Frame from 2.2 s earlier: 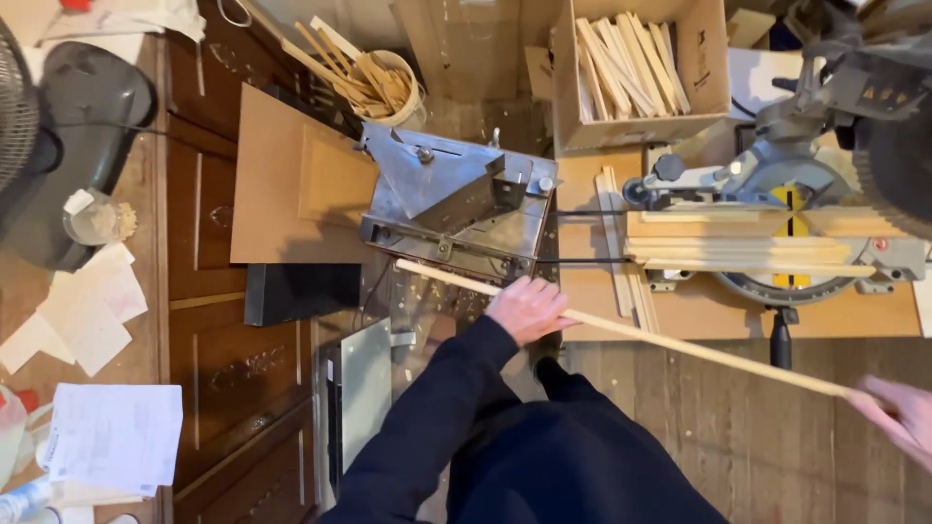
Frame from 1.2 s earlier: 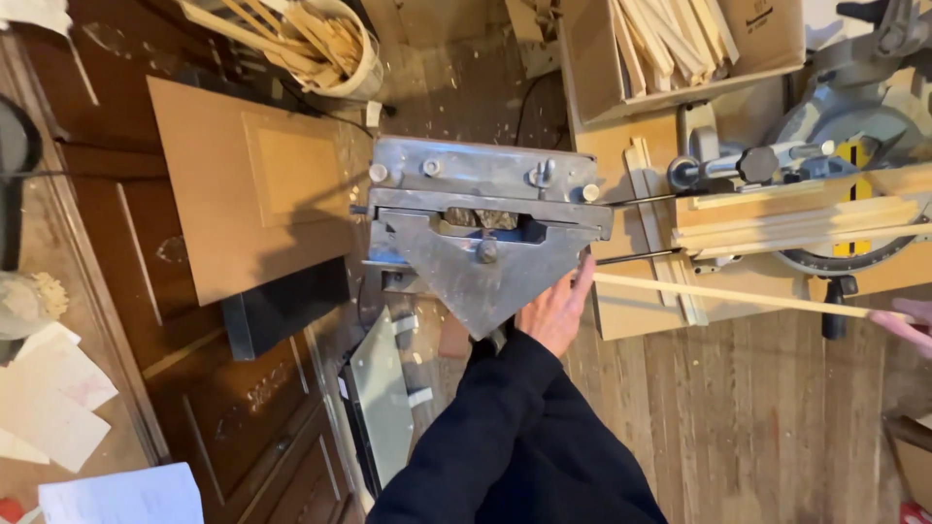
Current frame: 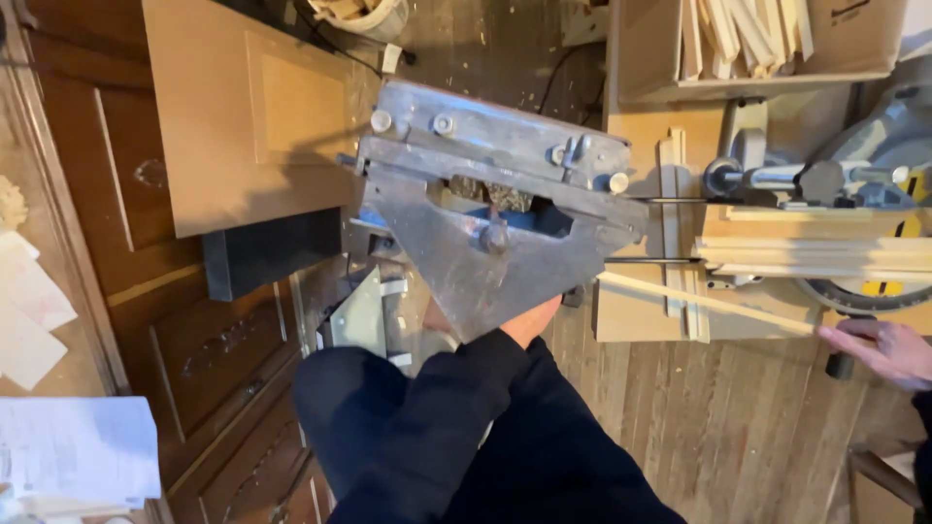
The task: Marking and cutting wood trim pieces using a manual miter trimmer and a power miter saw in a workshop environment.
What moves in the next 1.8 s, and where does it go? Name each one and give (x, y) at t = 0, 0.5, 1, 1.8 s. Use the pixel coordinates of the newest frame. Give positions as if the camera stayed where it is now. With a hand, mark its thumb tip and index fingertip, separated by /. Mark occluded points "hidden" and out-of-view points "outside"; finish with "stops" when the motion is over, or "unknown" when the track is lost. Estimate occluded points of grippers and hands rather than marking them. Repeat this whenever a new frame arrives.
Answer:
left hand: (562, 277)/(559, 263) (560, 285)/(558, 266) (561, 298)/(558, 277) (542, 286)/(539, 275)
right hand: (829, 337)/(835, 347) (811, 338)/(812, 344) (806, 338)/(807, 338) (791, 333)/(794, 332)

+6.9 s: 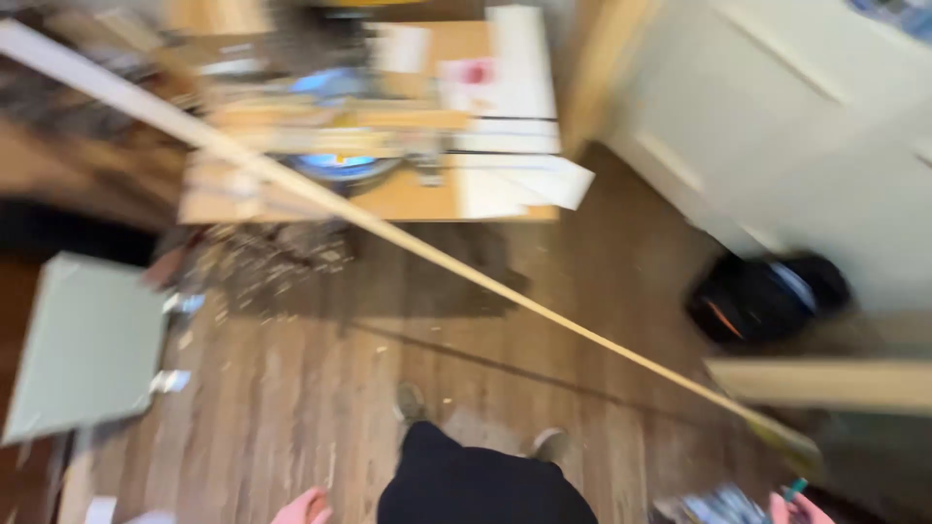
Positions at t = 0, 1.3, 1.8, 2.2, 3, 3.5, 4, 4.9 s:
long wood trim strip: (437, 258) (437, 258) (163, 161) (85, 137) outside outside outside outside
short mitered wood piece: hidden (207, 109) (208, 117) (203, 121) (105, 83) (12, 93) outside outside
teal pencil: hidden (228, 132) (228, 128) (224, 128) (114, 115) (20, 132) outside outside
left hand: (329, 514)/(322, 491) (88, 192)/(99, 186) (46, 139)/(59, 124) outside/(7, 102) outside outside outside outside

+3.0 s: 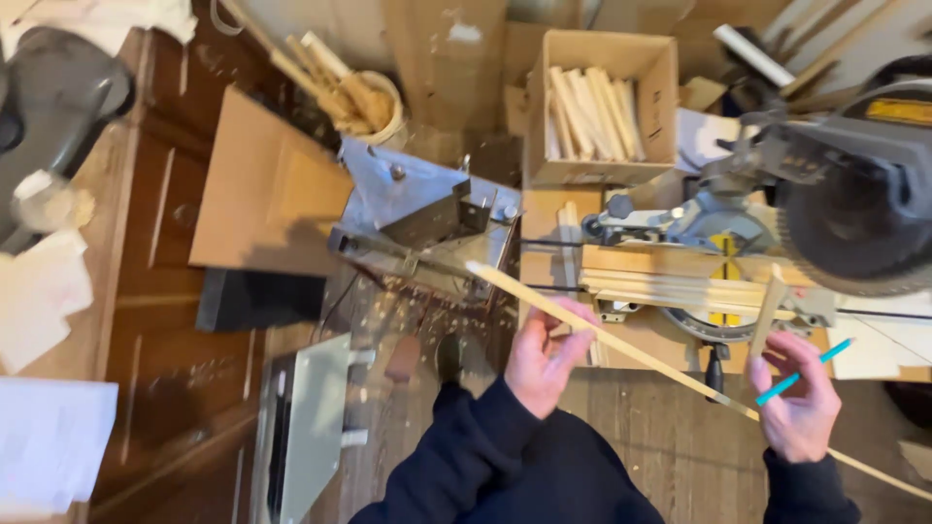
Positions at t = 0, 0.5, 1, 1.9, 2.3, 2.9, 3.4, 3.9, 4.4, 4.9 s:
long wood trim strip: (677, 376) (635, 395) (637, 396) (543, 391) (580, 446) (555, 501) (550, 514) (539, 517) (535, 499) (530, 485)
short mitered wood piece: (766, 320) (823, 397) (715, 370) (476, 309) (422, 337) (394, 378) (391, 398) (380, 406) (376, 422) (374, 425)
teal pencil: (804, 371) (851, 454) (769, 433) (557, 376) (504, 406) (507, 456) (507, 471) (499, 475) (513, 478) (524, 475)
left hand: (590, 337)/(585, 316) (577, 347)/(567, 325) (539, 310)/(550, 305) (448, 304)/(454, 267) (430, 346)/(435, 318) (311, 354)/(344, 347) (292, 378)/(338, 366) (280, 390)/(331, 378) (278, 397)/(323, 396) (282, 395)/(318, 400)
right hand: (755, 363)/(771, 345) (803, 407)/(827, 398) unknown

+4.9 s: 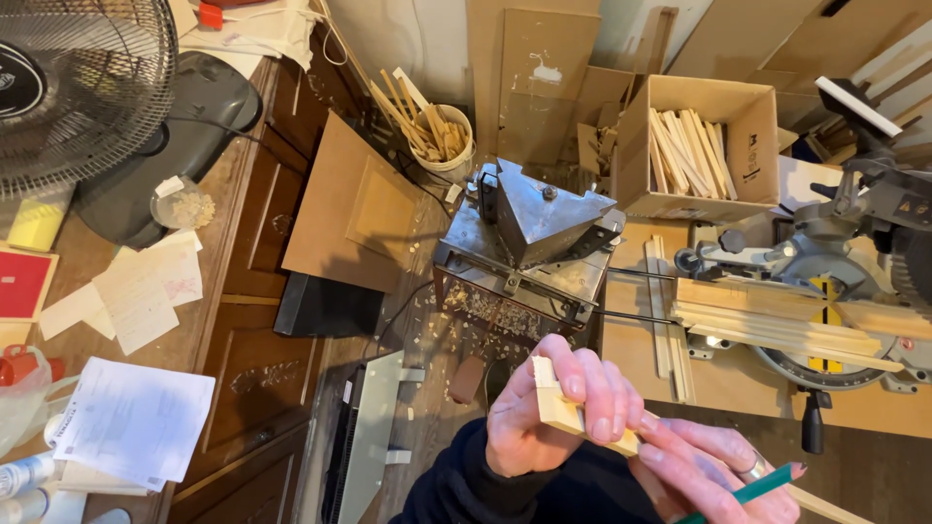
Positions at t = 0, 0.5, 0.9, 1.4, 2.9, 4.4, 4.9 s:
long wood trim strip: (804, 499) (784, 483) (785, 479) (794, 477) (769, 460) (794, 474) (795, 470)
short mitered wood piece: (593, 428) (588, 431) (588, 429) (592, 436) (572, 408) (578, 408) (579, 403)
teal pencil: (743, 495) (750, 500) (730, 457) (729, 465) (689, 459) (700, 457) (698, 451)
left hand: (535, 387)/(569, 395) (589, 455)/(589, 384) (582, 442)/(589, 376) (595, 456)/(598, 357) (558, 387)/(515, 354) (549, 407)/(541, 350) (545, 398)/(535, 355)
right hand: (633, 446)/(655, 440) (627, 450)/(650, 441) (619, 471)/(649, 432) (622, 450)/(649, 423) (603, 425)/(623, 405) (609, 420)/(634, 400) (611, 415)/(635, 395)

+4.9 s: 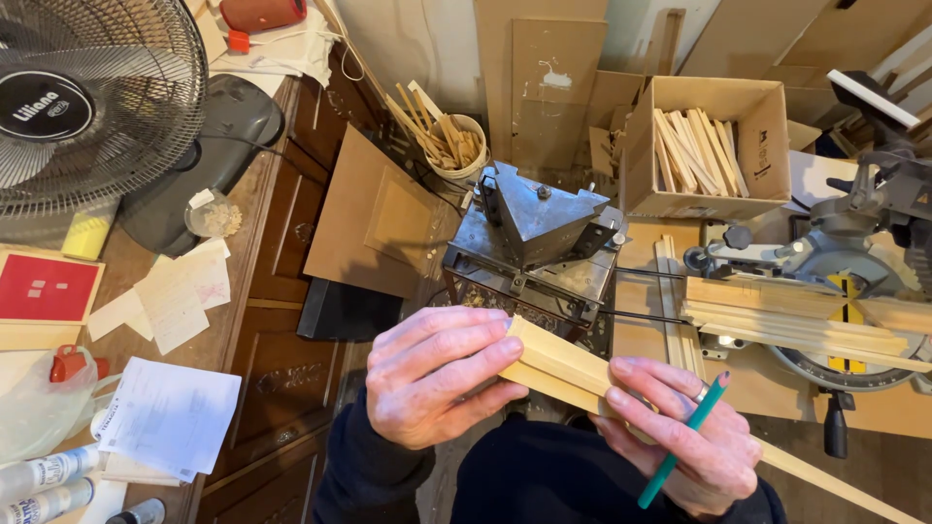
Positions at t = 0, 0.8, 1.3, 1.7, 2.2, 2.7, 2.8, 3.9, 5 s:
long wood trim strip: (769, 454) (820, 431) (843, 417) (833, 417) (804, 412) (811, 415) (810, 416) (791, 421) (758, 424)
short mitered wood piece: (564, 390) (572, 365) (548, 325) (538, 329) (510, 326) (507, 327) (507, 328) (521, 330) (770, 314)
teal pencil: (683, 440) (723, 412) (743, 416) (736, 417) (766, 451) (761, 448) (766, 450) (759, 455) (804, 358)
left hand: (528, 384)/(514, 342) (606, 408)/(616, 341) (585, 340)/(569, 288) (577, 335)/(559, 287) (569, 331)/(554, 282) (573, 336)/(553, 286) (571, 337)/(553, 286) (545, 334)/(531, 286) (497, 336)/(500, 304)
right hand: (601, 405)/(621, 384) (628, 410)/(670, 362) (665, 392)/(713, 359) (670, 387)/(702, 358) (766, 452)/(731, 400) (718, 414)/(718, 404) (723, 413)/(723, 403) (714, 434)/(737, 403) (785, 361)/(792, 353)

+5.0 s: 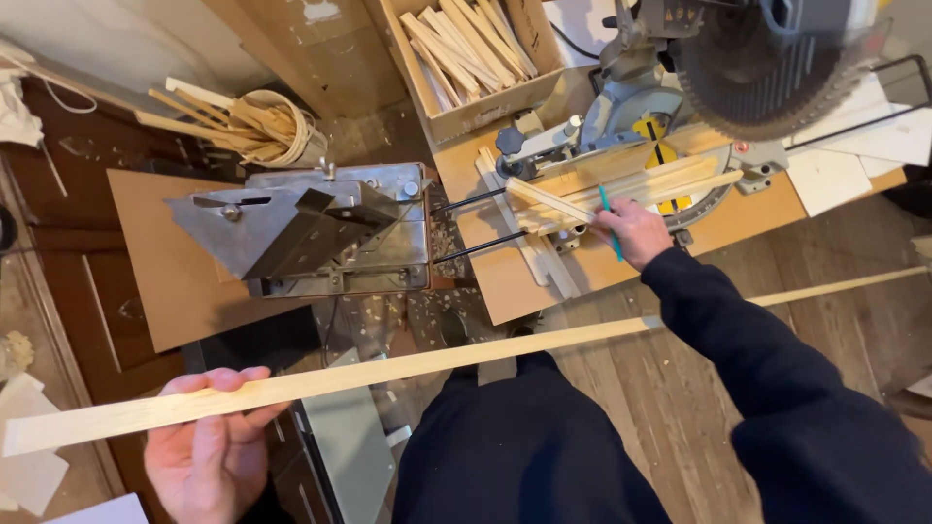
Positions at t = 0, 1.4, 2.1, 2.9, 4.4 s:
long wood trim strip: (539, 342) (403, 327) (379, 323) (434, 287) (426, 268)
short mitered wood piece: (553, 202) (511, 211) stops
teal pencil: (610, 223) (598, 315) (576, 331) (607, 283) (417, 321)
left hand: (214, 413)/(200, 378) (130, 338)/(71, 325) (149, 327)/(140, 313) (215, 305)/(224, 288) (247, 304)/(257, 282)
right hand: (597, 233)/(598, 223) (585, 331)/(576, 315) (563, 335)/(553, 315) (586, 292)/(586, 283) (417, 313)/(417, 293)

